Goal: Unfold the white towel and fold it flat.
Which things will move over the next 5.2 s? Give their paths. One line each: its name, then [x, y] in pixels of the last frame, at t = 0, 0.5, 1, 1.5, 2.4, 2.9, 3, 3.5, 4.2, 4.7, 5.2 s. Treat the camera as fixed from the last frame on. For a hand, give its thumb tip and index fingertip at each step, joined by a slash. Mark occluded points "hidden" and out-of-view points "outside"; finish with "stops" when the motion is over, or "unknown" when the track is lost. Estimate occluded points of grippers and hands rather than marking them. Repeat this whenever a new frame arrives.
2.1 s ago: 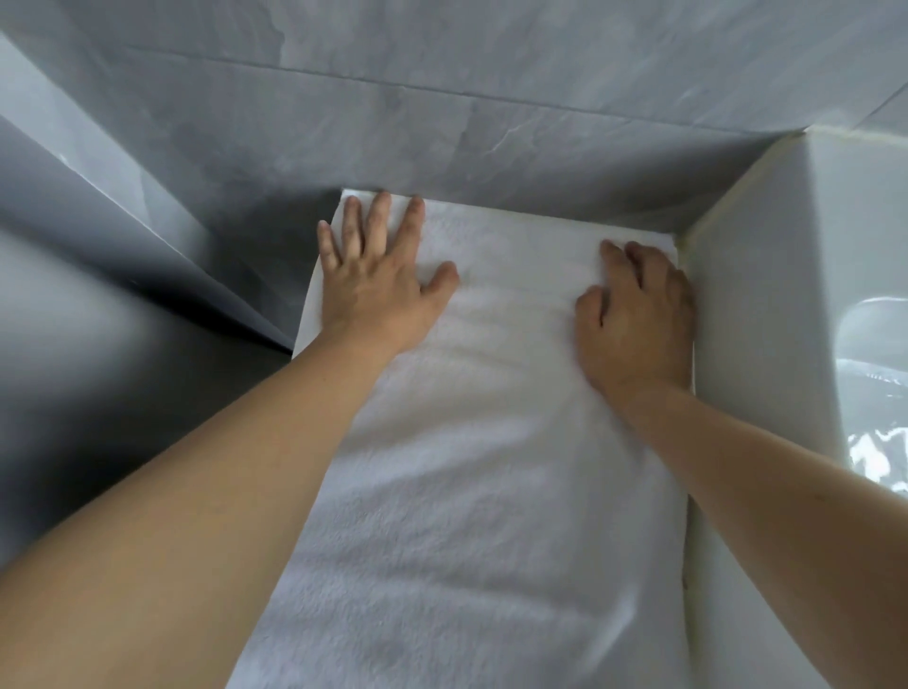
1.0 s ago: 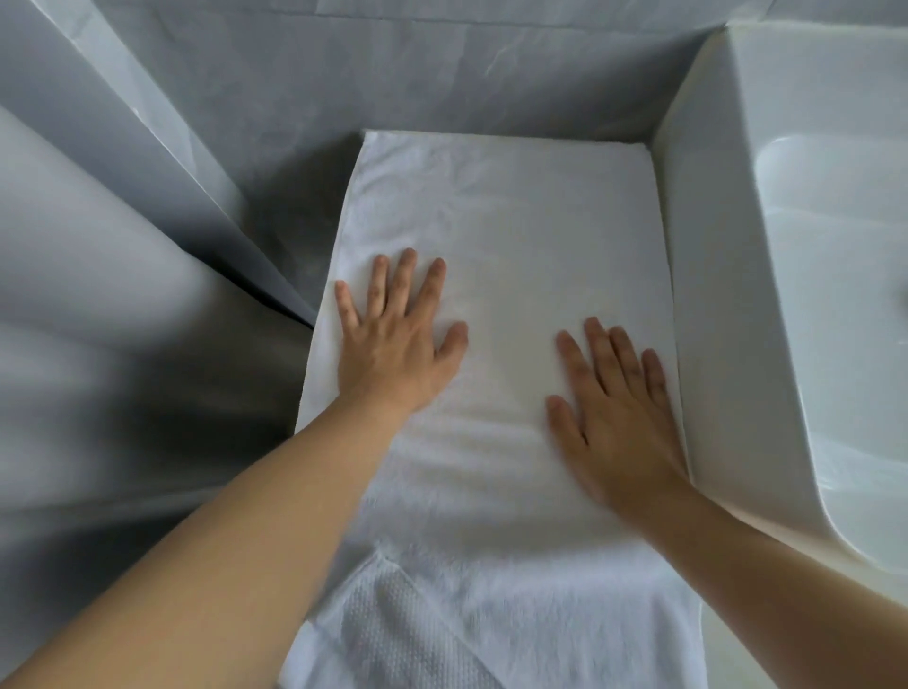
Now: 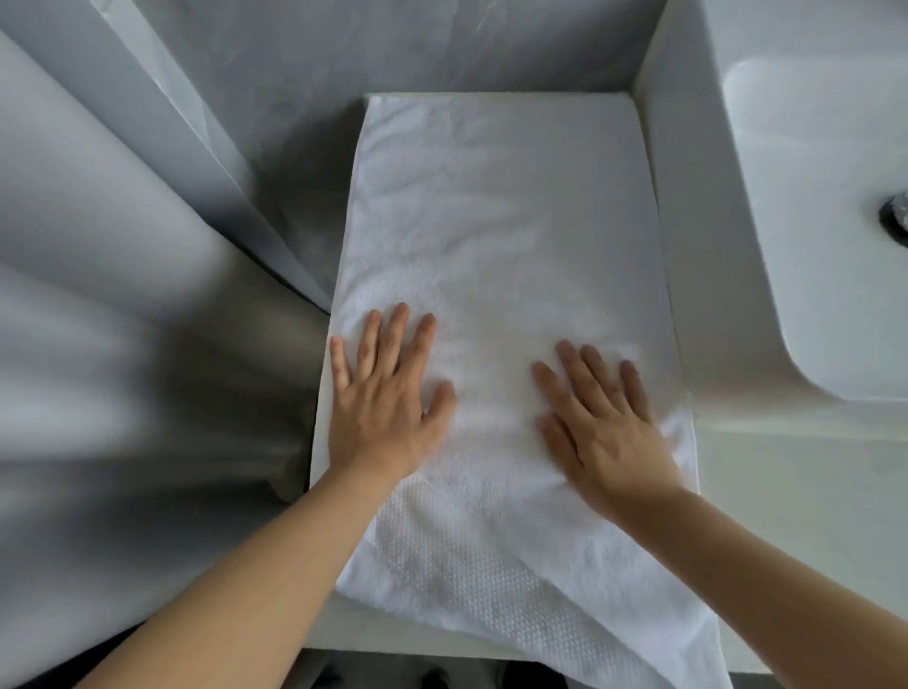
white hotel towel: [504, 348] [501, 367] [496, 403] [505, 403] [508, 399] [506, 392] [509, 399] [508, 395] [504, 419] [505, 426] [508, 445]
left hand: [442, 380]/[423, 312] [445, 394]/[434, 324] [438, 587]/[404, 608] [422, 414]/[418, 352] [419, 393]/[399, 330] [458, 275]/[426, 224] [474, 260]/[458, 205] [457, 334]/[431, 266] [423, 409]/[399, 340] [353, 458]/[314, 414] [332, 642]/[342, 640]
right hand: [551, 411]/[545, 360] [548, 420]/[547, 362] [550, 423]/[546, 361] [547, 427]/[552, 360] [545, 363]/[560, 301] [542, 367]/[560, 300] [543, 367]/[560, 300] [555, 359]/[562, 299] [532, 465]/[537, 387] [714, 591]/[759, 536] [648, 643]/[668, 647]

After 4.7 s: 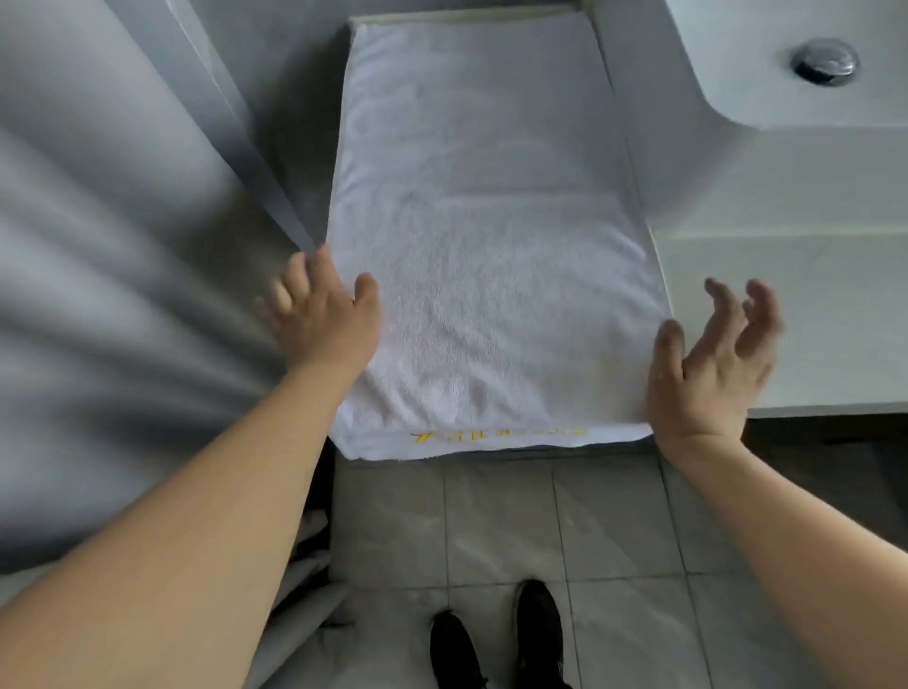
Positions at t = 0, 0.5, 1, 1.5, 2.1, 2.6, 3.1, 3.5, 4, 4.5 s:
white hotel towel: [490, 249] [493, 252] [488, 225] [487, 166] [472, 106] [475, 103] [482, 138] [495, 146] stops
left hand: [358, 276]/[322, 250] [349, 401]/[358, 426] [327, 408]/[322, 376] [299, 249]/[301, 246] [297, 54]/[305, 80] [340, 8]/[342, 15] [363, 11]/[361, 18] [369, 19]/[359, 34] [364, 24]/[355, 43] [367, 20]/[360, 42]
right hand: [673, 325]/[708, 285] [625, 392]/[650, 433] [644, 449]/[639, 440] [701, 168]/[656, 176] outside outside [510, 23]/[520, 17] [514, 30]/[533, 22] [512, 5]/[535, 23] [519, 1]/[532, 11]

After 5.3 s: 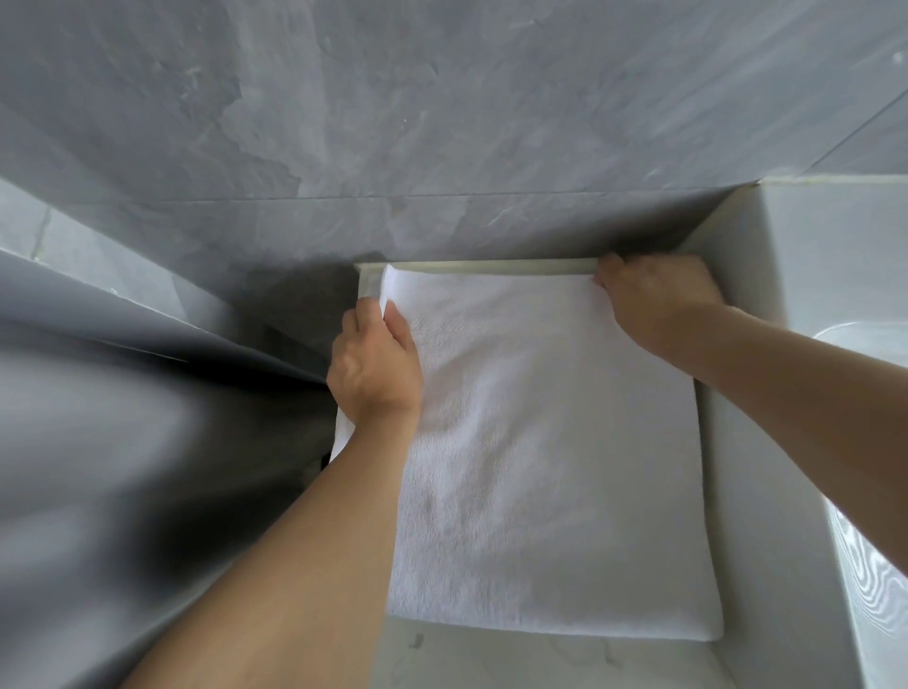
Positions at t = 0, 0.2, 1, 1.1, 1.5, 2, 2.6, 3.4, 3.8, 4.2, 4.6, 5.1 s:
left hand: [384, 305]/[376, 323] [383, 302]/[375, 323] [375, 306]/[363, 306] [392, 320]/[377, 287] [478, 351]/[457, 293] [487, 383]/[460, 320] [492, 381]/[464, 314] [472, 459]/[451, 392] [472, 453]/[452, 384] [473, 449]/[453, 380] [480, 451]/[455, 380] [471, 509]/[440, 432]
right hand: [612, 271]/[611, 263] [607, 280]/[605, 261] [546, 337]/[538, 287] [546, 337]/[538, 288] [546, 338]/[542, 287] [543, 336]/[537, 286] [591, 400]/[610, 343] [595, 400]/[613, 341] [599, 398]/[615, 340] [572, 504]/[583, 437] [571, 501]/[582, 433] [610, 517]/[616, 448]

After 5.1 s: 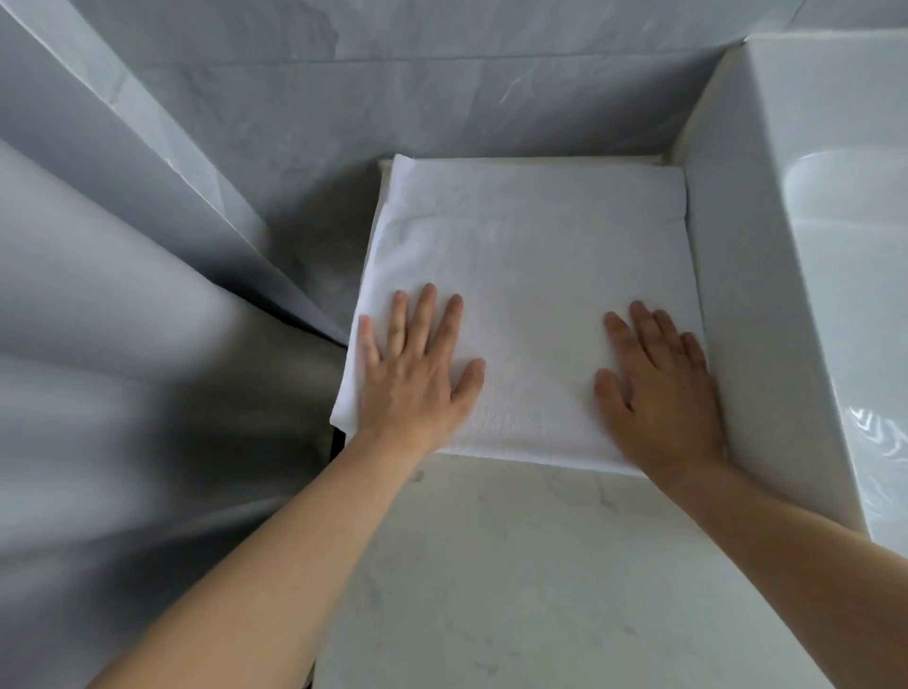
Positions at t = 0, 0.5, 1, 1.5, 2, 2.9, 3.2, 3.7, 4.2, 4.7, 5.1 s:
white hotel towel: [532, 310] [523, 309] [517, 318] [516, 267] [531, 236] [532, 237] [530, 231] [529, 227] stops
left hand: [473, 359]/[447, 294] [457, 386]/[434, 311] [388, 413]/[436, 349] [354, 237]/[342, 253] [387, 155]/[374, 168] [384, 159]/[373, 171] [402, 165]/[394, 130] [522, 214]/[505, 161] [449, 210]/[412, 162] [505, 304]/[475, 249] [530, 457]/[503, 386]
right hand: [606, 372]/[614, 321] [583, 367]/[603, 307] [556, 477]/[555, 383] [650, 260]/[642, 261] [647, 176]/[647, 173] [651, 168]/[650, 151] [558, 224]/[585, 181] [571, 205]/[593, 158] [577, 204]/[597, 159] [594, 341]/[602, 295] [624, 557]/[614, 478]

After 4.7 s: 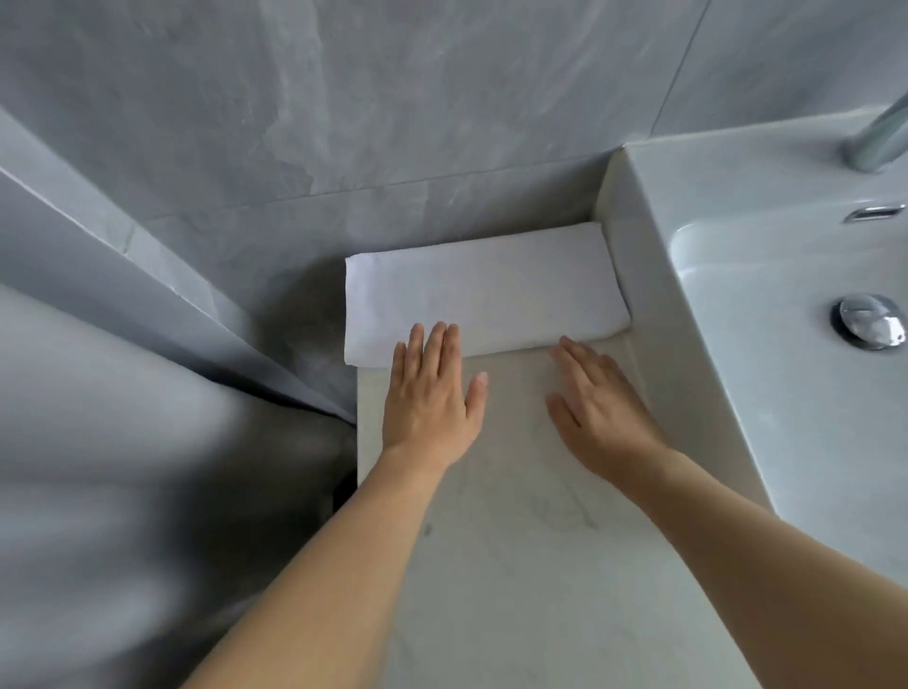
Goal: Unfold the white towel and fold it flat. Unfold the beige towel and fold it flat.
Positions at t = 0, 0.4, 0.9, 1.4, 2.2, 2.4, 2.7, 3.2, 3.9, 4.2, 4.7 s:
beige towel with red lettering: hidden hidden outside outside outside outside outside outside outside outside [798, 525]
left hand: [479, 370]/[447, 325] [520, 496]/[488, 438] [837, 629]/[768, 599] outside outside outside outside outside outside outside outside
right hand: [555, 389]/[557, 348] [610, 567]/[593, 501] outside outside outside outside outside outside outside outside outside

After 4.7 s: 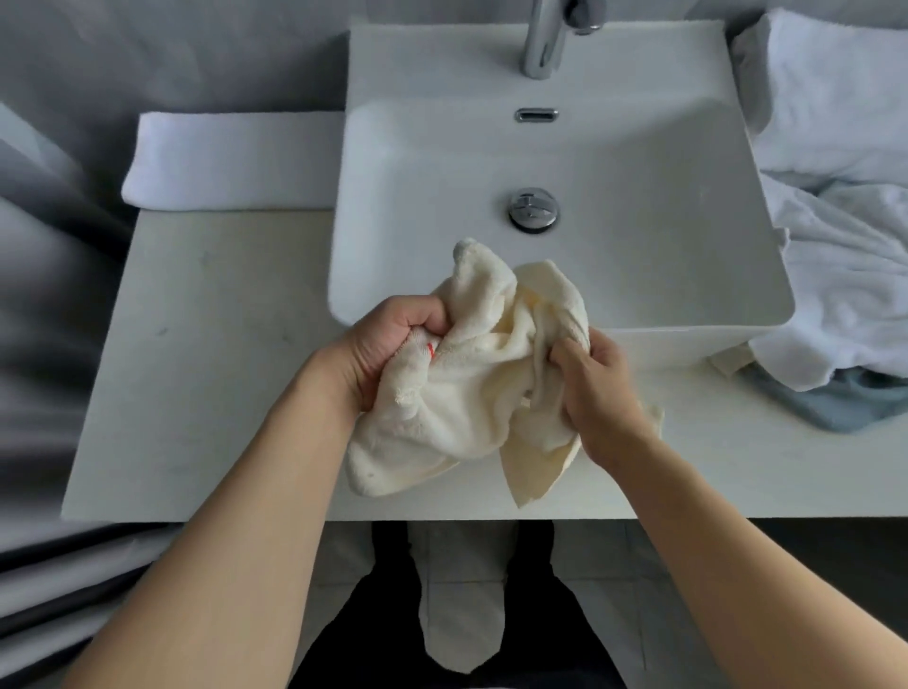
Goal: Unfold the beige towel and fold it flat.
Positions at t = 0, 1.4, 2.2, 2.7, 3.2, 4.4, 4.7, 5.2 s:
beige towel with red lettering: [475, 372] [302, 414] [321, 386] [320, 316] [340, 294] [340, 296] [329, 297] [338, 298]
left hand: [452, 337]/[455, 340] [172, 329]/[157, 284] [127, 284]/[132, 287] [66, 114]/[65, 109] [168, 112]/[165, 120] [137, 201]/[141, 211] [144, 204]/[135, 185] [233, 235]/[223, 191]
right hand: [555, 351]/[543, 363] [224, 316]/[234, 278] [246, 231]/[272, 235] [322, 129]/[308, 141] [301, 131]/[310, 86] [276, 144]/[290, 119] stops

